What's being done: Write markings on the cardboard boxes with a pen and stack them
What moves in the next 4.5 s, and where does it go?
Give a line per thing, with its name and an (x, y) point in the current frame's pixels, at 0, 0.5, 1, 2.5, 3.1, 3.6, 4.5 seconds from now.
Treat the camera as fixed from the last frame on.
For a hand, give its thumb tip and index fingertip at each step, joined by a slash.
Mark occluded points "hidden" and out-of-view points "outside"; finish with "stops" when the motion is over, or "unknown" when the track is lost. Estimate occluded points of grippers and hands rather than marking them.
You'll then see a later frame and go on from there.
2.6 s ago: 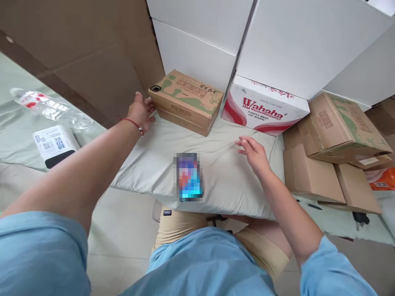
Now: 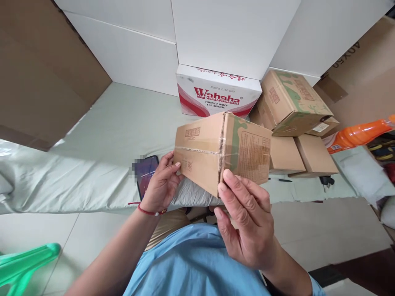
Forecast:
green-printed coconut cardboard box marked 2422: (222, 153) (220, 165) (235, 164) (223, 157) (212, 148) (249, 182) (227, 152)
left hand: (181, 162)/(180, 152) (192, 178)/(176, 157) (192, 204)/(185, 170) (188, 181)/(184, 162) (180, 180)/(177, 173) (160, 176)/(179, 169) (177, 183)/(175, 182)
right hand: (223, 210)/(220, 185) (249, 203)/(252, 181) (278, 195)/(275, 187) (259, 188)/(259, 176) (248, 192)/(251, 170) (307, 206)/(320, 174) (282, 178)/(279, 175)

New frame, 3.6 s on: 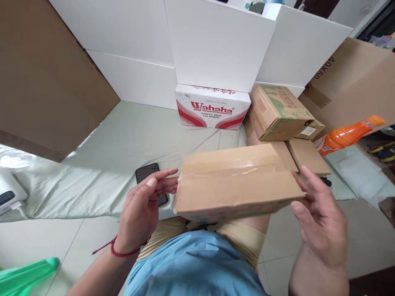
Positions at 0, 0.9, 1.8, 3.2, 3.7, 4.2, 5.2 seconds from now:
green-printed coconut cardboard box marked 2422: (238, 181) (221, 156) stops
marker pen: (275, 182) (271, 181) hidden (211, 155) (212, 156) (212, 158) (209, 160)
left hand: (157, 175)/(175, 171) (175, 186)/(174, 186) (191, 190)/(186, 199) (201, 185)/(192, 171) stops
right hand: (288, 200)/(301, 170) (275, 179)/(273, 177) unknown

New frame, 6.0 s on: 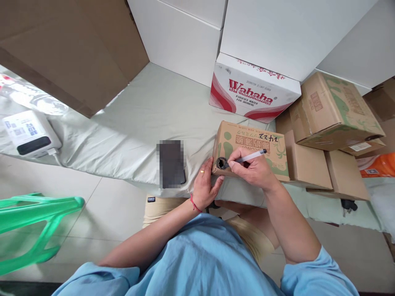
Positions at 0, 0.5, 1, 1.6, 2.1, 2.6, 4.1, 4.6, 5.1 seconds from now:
black smartphone: (172, 164) (172, 164) (172, 164) (172, 162) (168, 164) (211, 168) (241, 183) (246, 194) (244, 194)
marker pen: (248, 157) (282, 160) (296, 210) (291, 190) stops
left hand: (222, 176)/(214, 158) (222, 176)/(214, 159) (220, 178)/(215, 160) (185, 172)/(154, 158) (173, 179)/(153, 153) (217, 198)/(199, 151) (227, 183)/(228, 163) (217, 184)/(216, 150) (227, 178)/(219, 143)
right hand: (229, 164)/(230, 167) (264, 156)/(261, 154) (294, 210)/(298, 202) (287, 197)/(296, 188) (284, 202)/(283, 196) (236, 191)/(216, 174) (251, 184)/(243, 178) (261, 185)/(229, 190) (261, 185)/(224, 187)

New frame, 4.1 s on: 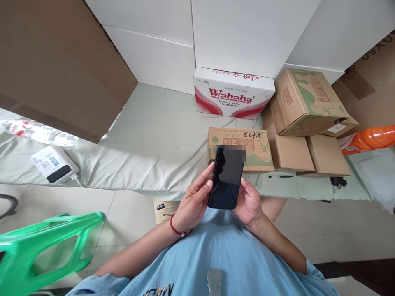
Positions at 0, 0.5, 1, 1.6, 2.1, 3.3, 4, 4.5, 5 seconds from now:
green-printed coconut cardboard box marked 2422: (241, 148) (241, 148) (241, 148) (241, 148) (241, 148) (241, 148) (201, 146) (125, 113) (131, 102)
black smartphone: (226, 178) (231, 186) (227, 186) (222, 185) (202, 187) (190, 178) stops
left hand: (213, 180)/(215, 163) (206, 182)/(201, 155) (219, 176)/(207, 147) (219, 176)/(208, 146) (195, 178)/(190, 171) (184, 139)/(192, 140) (145, 144)/(158, 140) (115, 149)/(132, 152) (119, 131)/(132, 133)
right hand: (237, 178)/(230, 173) (243, 177)/(218, 185) (241, 177)/(213, 183) (236, 175)/(208, 181) (212, 172)/(191, 190) (263, 187)/(265, 186) (231, 159)/(235, 147) (187, 153)/(187, 155) (248, 183)/(245, 183)

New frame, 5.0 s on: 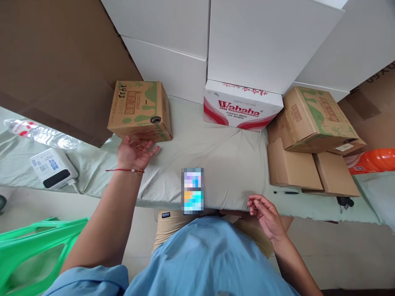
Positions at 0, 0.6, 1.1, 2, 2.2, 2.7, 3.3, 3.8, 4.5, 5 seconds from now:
green-printed coconut cardboard box: (317, 120) (317, 120) (315, 120) (306, 151) (278, 162) (240, 158) stops
black smartphone: (193, 191) (193, 191) (193, 191) (193, 191) (193, 191) (193, 191) (193, 191) (194, 193) (205, 204) (267, 228)
left hand: (126, 137)/(139, 140) (140, 137)/(146, 138) (174, 165)/(179, 169) (267, 183)/(269, 165) (233, 204)/(240, 184) (191, 189)/(188, 175) (183, 205)/(175, 194) (178, 216)/(181, 198) (186, 219)/(192, 200) (190, 199)/(194, 191)
right hand: (255, 200)/(250, 199) (289, 195)/(285, 193) (379, 129)/(351, 131) (347, 197)/(328, 175) (320, 219)/(304, 187) (284, 196)/(265, 183) (228, 216)/(225, 211) (186, 211)/(204, 187) (212, 218)/(219, 193) (268, 242)/(281, 221)

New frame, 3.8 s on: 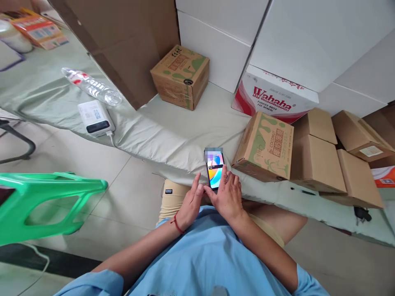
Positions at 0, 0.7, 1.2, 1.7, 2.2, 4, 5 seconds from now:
green-printed coconut cardboard box: (264, 146) (264, 146) (264, 146) (264, 146) (263, 145) (183, 168) (243, 162)
black smartphone: (215, 169) (223, 181) (279, 219) (279, 192) hidden (283, 187) (283, 187)
left hand: (201, 182)/(199, 173) (209, 186)/(210, 175) (216, 169)/(215, 166) (218, 163)/(220, 167) (237, 171)/(235, 152) unknown
right hand: (206, 183)/(224, 165) (226, 197)/(238, 173) (279, 233)/(295, 215) (274, 197)/(292, 190) (269, 181)/(271, 175) (226, 195)/(224, 175) (268, 192)/(264, 172)

